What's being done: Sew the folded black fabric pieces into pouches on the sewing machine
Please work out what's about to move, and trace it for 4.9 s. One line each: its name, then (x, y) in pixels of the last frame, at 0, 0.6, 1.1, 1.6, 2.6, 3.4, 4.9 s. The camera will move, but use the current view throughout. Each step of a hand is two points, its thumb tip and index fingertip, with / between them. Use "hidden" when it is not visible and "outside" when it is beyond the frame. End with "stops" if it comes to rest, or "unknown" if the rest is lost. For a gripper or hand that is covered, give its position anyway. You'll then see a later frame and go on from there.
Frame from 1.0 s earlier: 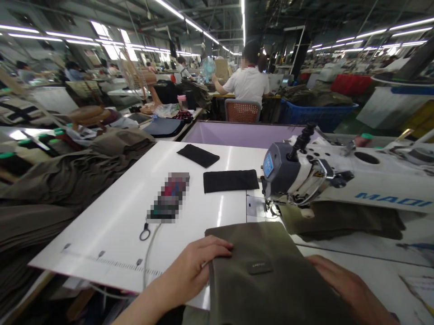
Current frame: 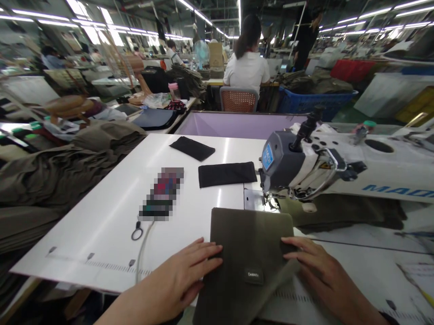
black and olive fabric piece: (250, 266) (238, 257) (246, 237) (235, 232) (236, 234) stops
left hand: (198, 277)/(222, 260) (187, 260)/(205, 253) (203, 244)/(212, 241) (202, 243)/(210, 234) (200, 234)/(206, 225) (200, 237)/(205, 228) (197, 232)/(204, 227)
right hand: (295, 262)/(285, 260) (298, 244)/(286, 228) (301, 224)/(291, 209) unknown

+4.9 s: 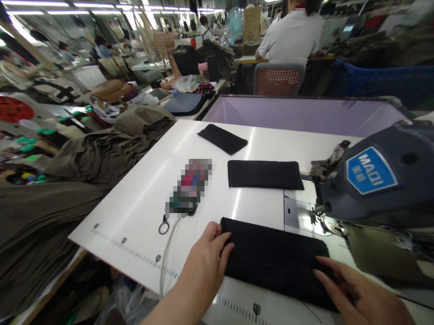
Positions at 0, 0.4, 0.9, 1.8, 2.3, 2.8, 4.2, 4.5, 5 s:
black and olive fabric piece: (275, 260) (272, 259) (270, 256) (271, 254) (270, 256) (267, 257) (294, 234) (301, 224) (299, 207)
left hand: (227, 241)/(234, 236) (228, 247)/(244, 231) (260, 263)/(251, 235) (261, 263)/(251, 226) (252, 264)/(237, 219) (235, 257)/(226, 222) (296, 227)/(292, 202) (309, 241)/(302, 208) (309, 234)/(307, 213)
right hand: (324, 273)/(320, 263) (325, 273)/(300, 253) (280, 277)/(275, 245) (272, 282)/(264, 247) (272, 280)/(264, 246) (270, 280)/(264, 246) (326, 280)/(310, 256) (334, 268)/(319, 248) (331, 256)/(318, 236)

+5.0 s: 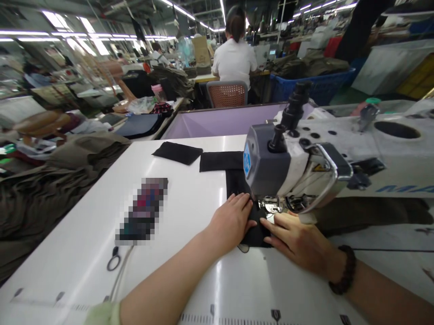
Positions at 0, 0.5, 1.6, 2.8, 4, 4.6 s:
black and olive fabric piece: (244, 200) (246, 200) (243, 200) (238, 179) (220, 227) (222, 222)
left hand: (255, 222)/(252, 204) (254, 220)/(253, 203) (256, 231)/(255, 230) (251, 209)/(254, 209) (261, 233)/(254, 228) (256, 251)/(260, 242)
right hand: (268, 235)/(261, 221) (269, 230)/(261, 220) (272, 239)/(266, 235) (268, 225)/(261, 215) (272, 229)/(263, 224) (272, 246)/(269, 246)

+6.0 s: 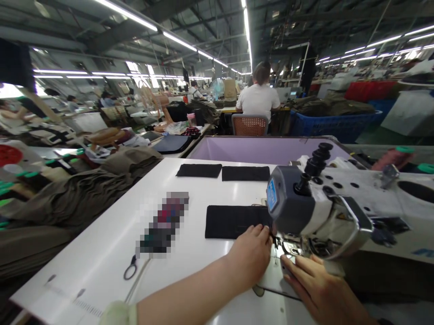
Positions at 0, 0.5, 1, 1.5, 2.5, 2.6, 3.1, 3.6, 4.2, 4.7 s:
black and olive fabric piece: (237, 221) (227, 216) (271, 285) (268, 239) (266, 228) (266, 229) (265, 232) (261, 217) (259, 207) (258, 207)
left hand: (268, 250)/(270, 237) (218, 215)/(232, 207) (264, 309)/(269, 285) (277, 272)/(273, 251) (274, 261)/(273, 244) (273, 261)/(274, 243) (278, 277)/(273, 278) (274, 260)/(275, 256) (272, 251)/(274, 246) (272, 250)/(272, 243)
right hand: (292, 276)/(282, 262) (291, 275)/(282, 264) (293, 284)/(284, 277) (293, 282)/(285, 274) (291, 269)/(282, 260) (290, 269)/(281, 259) (292, 285)/(291, 290) (288, 270)/(281, 259) (290, 264)/(281, 255) (289, 264)/(281, 254)

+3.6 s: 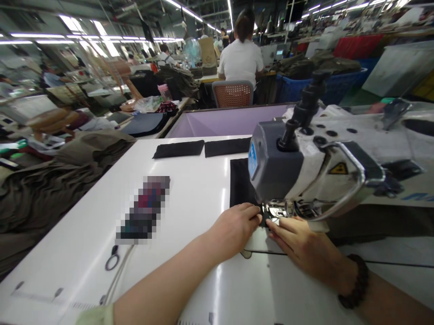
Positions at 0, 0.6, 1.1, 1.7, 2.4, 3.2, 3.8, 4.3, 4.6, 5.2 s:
black and olive fabric piece: (243, 188) (240, 179) (238, 178) (222, 234) (223, 221) (220, 197) (225, 192) (205, 161) stops
black and olive fabric piece: hidden hidden hidden hidden hidden hidden hidden (347, 226) (370, 227) (361, 228)
left hand: (259, 226)/(260, 222) (258, 219)/(259, 213) (257, 217)/(258, 211) (262, 250)/(258, 245) (261, 252)/(267, 236) (256, 219)/(259, 216) (242, 212)/(241, 207) (251, 279)/(249, 280) (268, 309)/(271, 305) (256, 300)/(268, 299)
right hand: (272, 233)/(266, 224) (274, 228)/(266, 221) (273, 228)/(266, 220) (280, 237)/(271, 233) (278, 244)/(273, 243) (275, 232)/(268, 226) (278, 242)/(269, 227) unknown

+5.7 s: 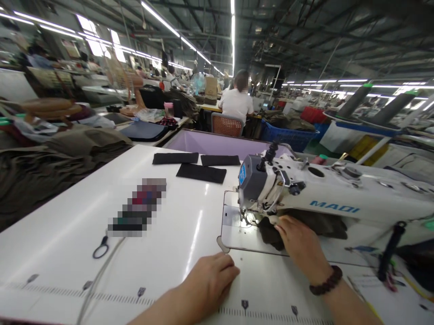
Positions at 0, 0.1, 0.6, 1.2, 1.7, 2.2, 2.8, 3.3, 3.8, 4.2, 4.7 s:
black and olive fabric piece: (302, 227) (300, 228) (301, 229) (302, 231) (326, 249) (226, 289) (218, 246) (213, 248) stops
left hand: (230, 277)/(240, 276) (230, 277)/(240, 277) (230, 278)/(241, 277) (266, 271)/(285, 247) (269, 292)/(283, 256) (180, 298)/(193, 294) (185, 241)/(183, 253) (176, 252)/(188, 236) (179, 250)/(186, 242) stops
right hand: (279, 225)/(278, 231) (278, 227)/(278, 233) (299, 227)/(295, 227) (324, 243)/(313, 232) (347, 304)/(322, 274) outside/(259, 306) (251, 248)/(250, 252) (249, 264)/(246, 249) (249, 257)/(243, 249) stops

